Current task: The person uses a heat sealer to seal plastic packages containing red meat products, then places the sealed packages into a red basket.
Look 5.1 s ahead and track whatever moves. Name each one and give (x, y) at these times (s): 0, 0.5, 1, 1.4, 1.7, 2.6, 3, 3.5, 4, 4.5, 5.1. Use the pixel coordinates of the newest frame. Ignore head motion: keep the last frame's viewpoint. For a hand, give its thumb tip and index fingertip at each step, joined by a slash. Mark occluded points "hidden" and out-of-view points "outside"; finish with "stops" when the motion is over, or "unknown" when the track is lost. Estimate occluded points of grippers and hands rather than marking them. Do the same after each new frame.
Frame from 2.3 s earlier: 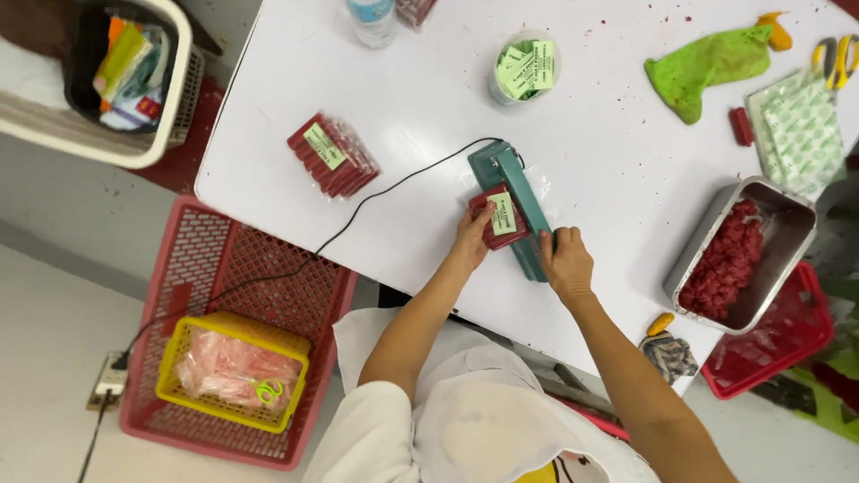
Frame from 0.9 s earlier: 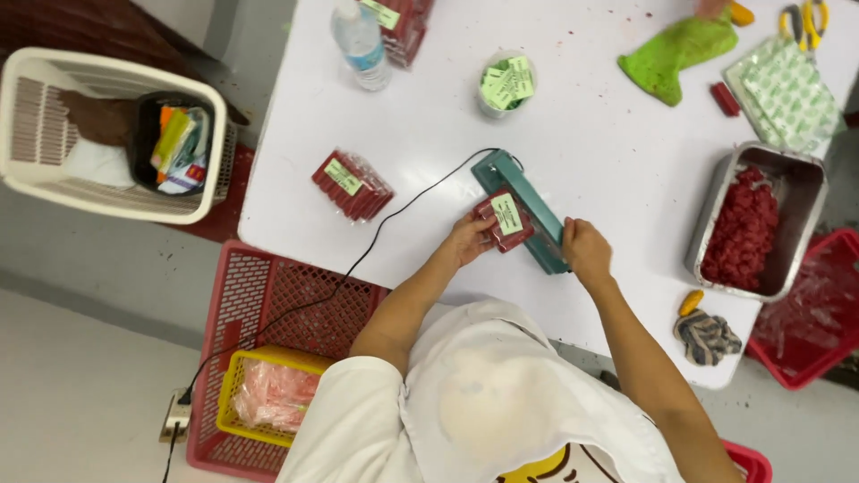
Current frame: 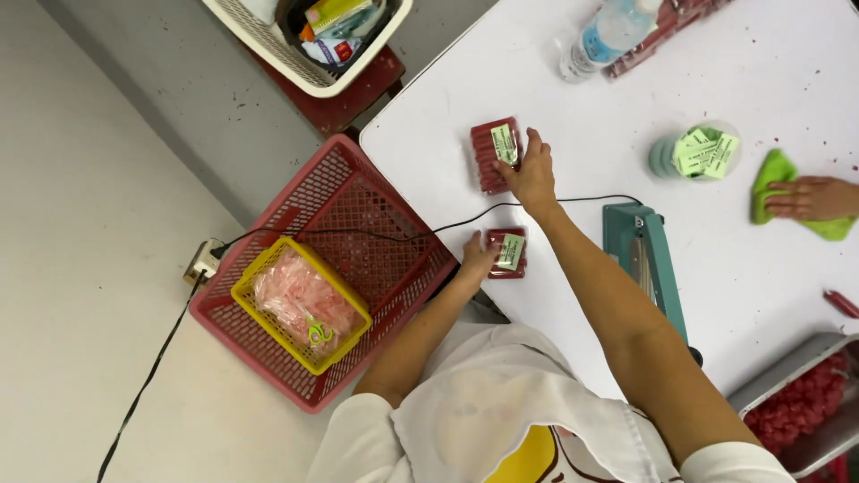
labeled pack of red sausages: (495, 148) (573, 251) (581, 299) (616, 280) (615, 275) (603, 286) (522, 263) (509, 250) (507, 243) stops
labeled pack of red sausages: hidden (503, 155) (503, 155) (503, 155) (503, 155) (503, 155) (503, 155) (507, 159) (583, 258) (607, 282) (620, 272)
teal heat sealer: (644, 275) (644, 275) (625, 267) (621, 269) (617, 267) (639, 272) (647, 266) (647, 266) (647, 266) (627, 265) (619, 261)
left hand: (499, 246)/(479, 232) (582, 232)/(579, 226) (595, 291)/(584, 281) (622, 258)/(610, 257) (614, 247)/(592, 250) (603, 278)/(590, 265) (531, 240)/(513, 238) (496, 241)/(480, 225) (589, 241)/(582, 234) (615, 265)/(604, 261) (636, 261)/(606, 254)
right hand: (496, 165)/(530, 133) (579, 235)/(577, 237) (662, 307)/(657, 320) (667, 304)/(653, 318) (665, 306)/(650, 320) (679, 306)/(689, 295) (528, 262)/(539, 247) (498, 169)/(530, 145) (625, 241)/(643, 252) (660, 303)/(661, 316) (647, 299)/(646, 311)

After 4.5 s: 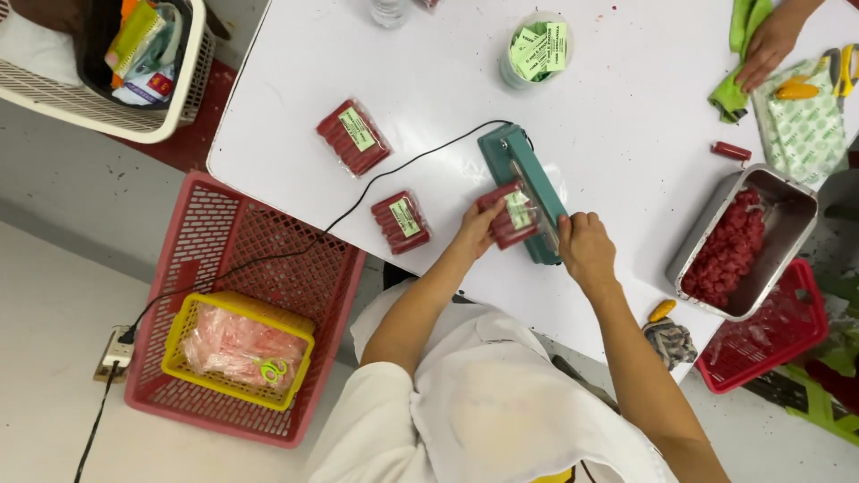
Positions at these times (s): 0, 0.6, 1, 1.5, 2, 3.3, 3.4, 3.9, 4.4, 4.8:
labeled pack of red sausages: (509, 215) (513, 202) (510, 201) (504, 216) (405, 228) (395, 216) stops
labeled pack of red sausages: (353, 136) (353, 136) (353, 136) (353, 136) (353, 136) (488, 244) (499, 225) (504, 203) stops
left hand: (509, 195)/(504, 194) (521, 186)/(498, 188) (510, 186)/(493, 189) (499, 215)/(488, 201) (401, 217)/(389, 206) (494, 231)/(485, 222) (504, 208)/(495, 204) (508, 183)/(500, 181) (481, 183)/(479, 189) (506, 191)/(495, 183)
right hand: (562, 216)/(571, 228) (553, 215)/(559, 227) (557, 214)/(562, 226) (572, 211)/(579, 204) (421, 218)/(432, 199) (552, 214)/(570, 212) (551, 214)/(569, 216) (550, 211)/(553, 220) (551, 208)/(554, 217) (562, 202)/(562, 210)

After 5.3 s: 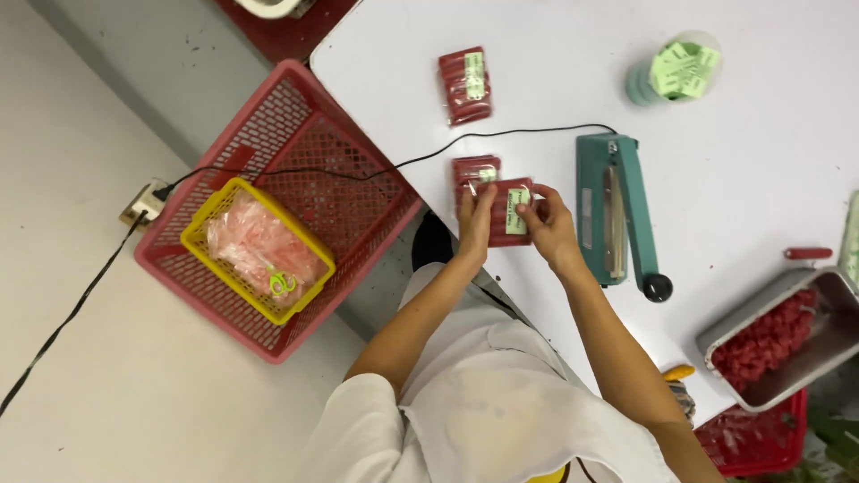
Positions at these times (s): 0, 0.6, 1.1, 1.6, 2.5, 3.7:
labeled pack of red sausages: (507, 212) (478, 177) stops
labeled pack of red sausages: (464, 83) (466, 84) (489, 121) (566, 217) (590, 207) (499, 197)
teal heat sealer: (613, 209) (613, 209) (613, 209) (613, 209) (594, 202) (614, 205)
left hand: (513, 173)/(480, 180) (488, 187)/(446, 166) (499, 91)/(489, 103) (571, 198)/(559, 198) (588, 190)/(577, 191) (501, 184)/(488, 175)
right hand: (516, 207)/(528, 189) (475, 99)/(503, 77) (486, 131)/(497, 120) (652, 210)/(665, 213) (622, 238)/(617, 249) (508, 191)/(513, 178)

